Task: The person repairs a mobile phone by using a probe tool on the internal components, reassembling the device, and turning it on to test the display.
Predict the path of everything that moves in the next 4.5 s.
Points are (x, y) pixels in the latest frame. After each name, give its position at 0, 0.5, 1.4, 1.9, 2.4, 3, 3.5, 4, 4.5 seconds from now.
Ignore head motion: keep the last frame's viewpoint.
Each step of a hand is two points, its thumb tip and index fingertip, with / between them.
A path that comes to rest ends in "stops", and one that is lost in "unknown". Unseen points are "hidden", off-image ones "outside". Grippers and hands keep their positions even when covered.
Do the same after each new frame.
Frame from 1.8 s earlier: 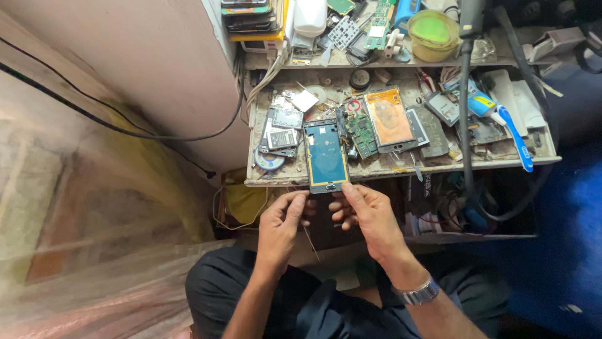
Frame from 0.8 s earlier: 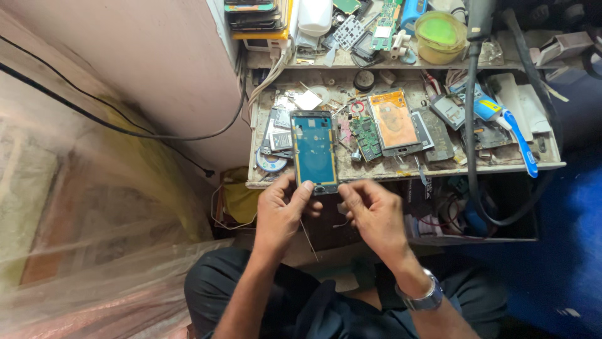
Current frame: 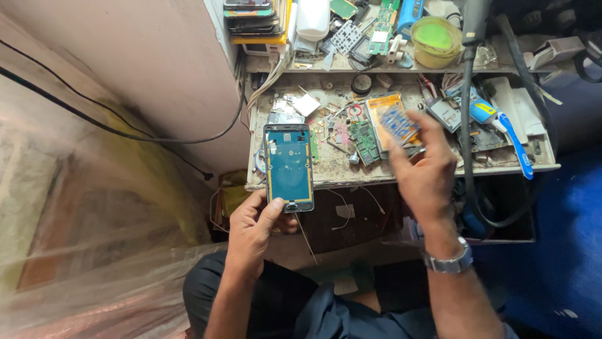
phone body with teal inner frame: (289, 168) (309, 159) (320, 165) (323, 163) (298, 160) (315, 169) (313, 169) stops
metal tweezers: hidden hidden hidden hidden hidden (416, 162) (431, 182) (367, 253) (352, 209)
left hand: (280, 200)/(288, 197) (301, 194)/(312, 187) (319, 204)/(319, 189) (315, 208)/(317, 185) (285, 204)/(286, 176) (287, 192)/(290, 168) (281, 192)/(283, 173) (277, 191)/(278, 167) (281, 190)/(279, 167)
right hand: (391, 140)/(411, 113) (382, 157)/(398, 131) (335, 193)/(334, 174) (338, 192)/(337, 173) (415, 164)/(425, 162) (425, 165)/(428, 169) (483, 161)/(482, 161) (369, 219)/(354, 218) (355, 221)/(350, 199)

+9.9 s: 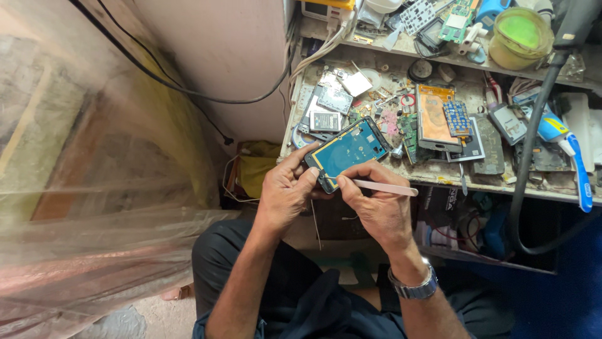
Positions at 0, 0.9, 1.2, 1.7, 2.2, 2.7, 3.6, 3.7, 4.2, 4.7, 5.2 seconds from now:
phone body with teal inner frame: (347, 153) (348, 153) (347, 154) (348, 154) (347, 154) (306, 165) (346, 157) (346, 149) (349, 139) (350, 137) (346, 143)
metal tweezers: (373, 186) (373, 183) (369, 182) (372, 184) (383, 203) (361, 235) (458, 225) (437, 202) (393, 179) (389, 179) (426, 181)
left hand: (317, 168)/(320, 144) (317, 169)/(318, 145) (316, 168)/(318, 144) (316, 169)/(319, 144) (314, 169)/(318, 145) (275, 200)/(273, 168) (322, 202)/(314, 165) (327, 193)/(324, 162) (334, 182)/(332, 159) stops
right hand: (340, 178)/(343, 177) (341, 176)/(344, 174) (338, 175)/(341, 170) (341, 176)/(344, 175) (354, 192)/(360, 182) (377, 253)/(365, 244) (418, 216)/(423, 205) (407, 201)/(407, 186) (366, 178)/(369, 176) (359, 179)/(364, 174) (410, 175)/(401, 171)

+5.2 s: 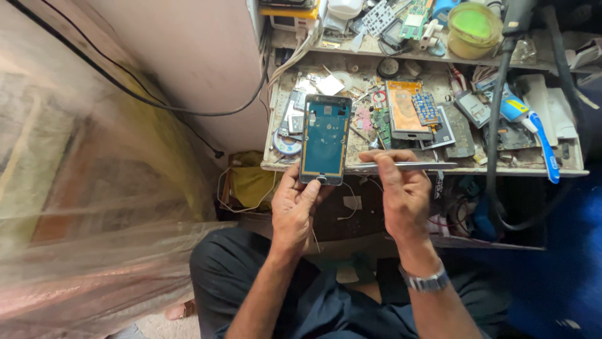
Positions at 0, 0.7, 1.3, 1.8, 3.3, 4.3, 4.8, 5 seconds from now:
phone body with teal inner frame: (325, 139) (336, 164) (334, 167) (324, 180) (311, 184) (337, 192) (335, 198) (344, 200)
metal tweezers: (401, 167) (375, 177) (373, 180) (386, 174) hidden (462, 126) stops
black phone screen with orange backing: (407, 109) (407, 109) (407, 109) (407, 109) (456, 73) (379, 195) (369, 200) (378, 206)
left hand: (317, 182)/(313, 159) (331, 205)/(324, 181) (332, 209)/(324, 184) (316, 187)/(320, 172) (303, 191)/(304, 173) (333, 192)/(336, 172) (333, 193)/(330, 160) (340, 200)/(331, 164)
right hand: (385, 162)/(377, 160) (350, 177)/(347, 179) (349, 181)/(344, 183) (371, 183)/(364, 178) (486, 99)/(484, 97) (392, 197)/(377, 175) (380, 202)/(366, 183) (392, 209)/(371, 190)

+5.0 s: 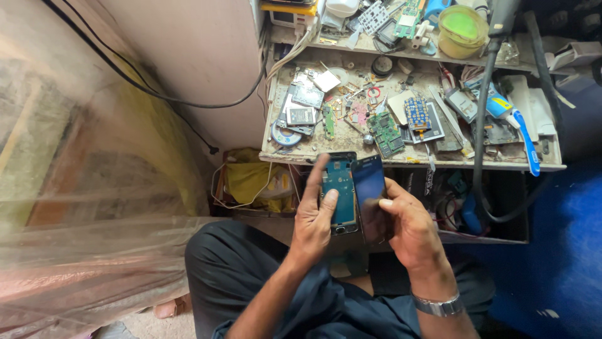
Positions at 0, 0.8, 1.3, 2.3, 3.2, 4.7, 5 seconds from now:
phone body with teal inner frame: (339, 192) (332, 195) (337, 203) (341, 202) (326, 195) (323, 210) (324, 211)
black phone screen with orange backing: (372, 200) (368, 200) (350, 200) (343, 199) (322, 194) hidden hidden
left hand: (335, 192)/(326, 158) (332, 196)/(308, 157) (332, 211)/(330, 172) (336, 204)/(330, 173) (346, 202)/(326, 172) (324, 221)/(347, 210) (327, 222)/(348, 212)
right hand: (385, 200)/(365, 183) (381, 202)/(368, 184) (366, 203)/(353, 182) (355, 206)/(364, 179) (341, 232)/(347, 222) (345, 184)/(337, 186) (344, 184)/(339, 185)

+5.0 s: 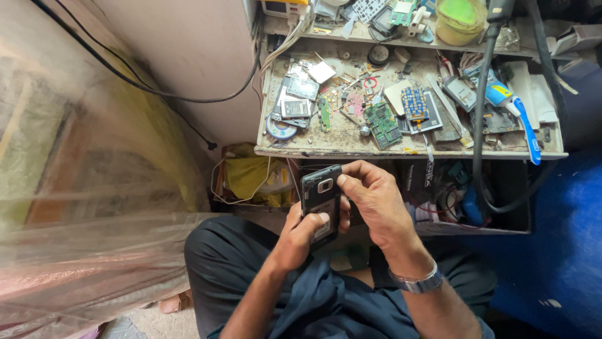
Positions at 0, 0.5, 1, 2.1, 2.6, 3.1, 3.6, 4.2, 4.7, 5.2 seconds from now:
phone body with teal inner frame: (321, 205) (310, 202) (294, 204) (310, 190) (309, 189) (310, 194) (319, 206) (315, 201) (324, 202) (324, 202)
black and silver Samsung battery: (425, 113) (425, 113) (425, 113) (403, 160) (318, 203) (315, 210) (323, 221) hidden hidden hidden
left hand: (323, 216)/(345, 206) (306, 205)/(333, 179) (291, 205)/(318, 175) (278, 165)/(330, 160) (274, 167)/(329, 159) (307, 191)/(330, 166) (315, 214)/(344, 180) (340, 218)/(306, 163) (349, 220)/(296, 161) (350, 221)/(295, 161)
right hand: (341, 177)/(336, 179) (355, 175)/(349, 165) (423, 132)/(447, 114) (419, 167)/(419, 150) (330, 226)/(323, 213) (318, 239)/(317, 221) (326, 236)/(330, 202) (347, 218)/(338, 217) (352, 203)/(342, 205) (352, 204)/(343, 205)

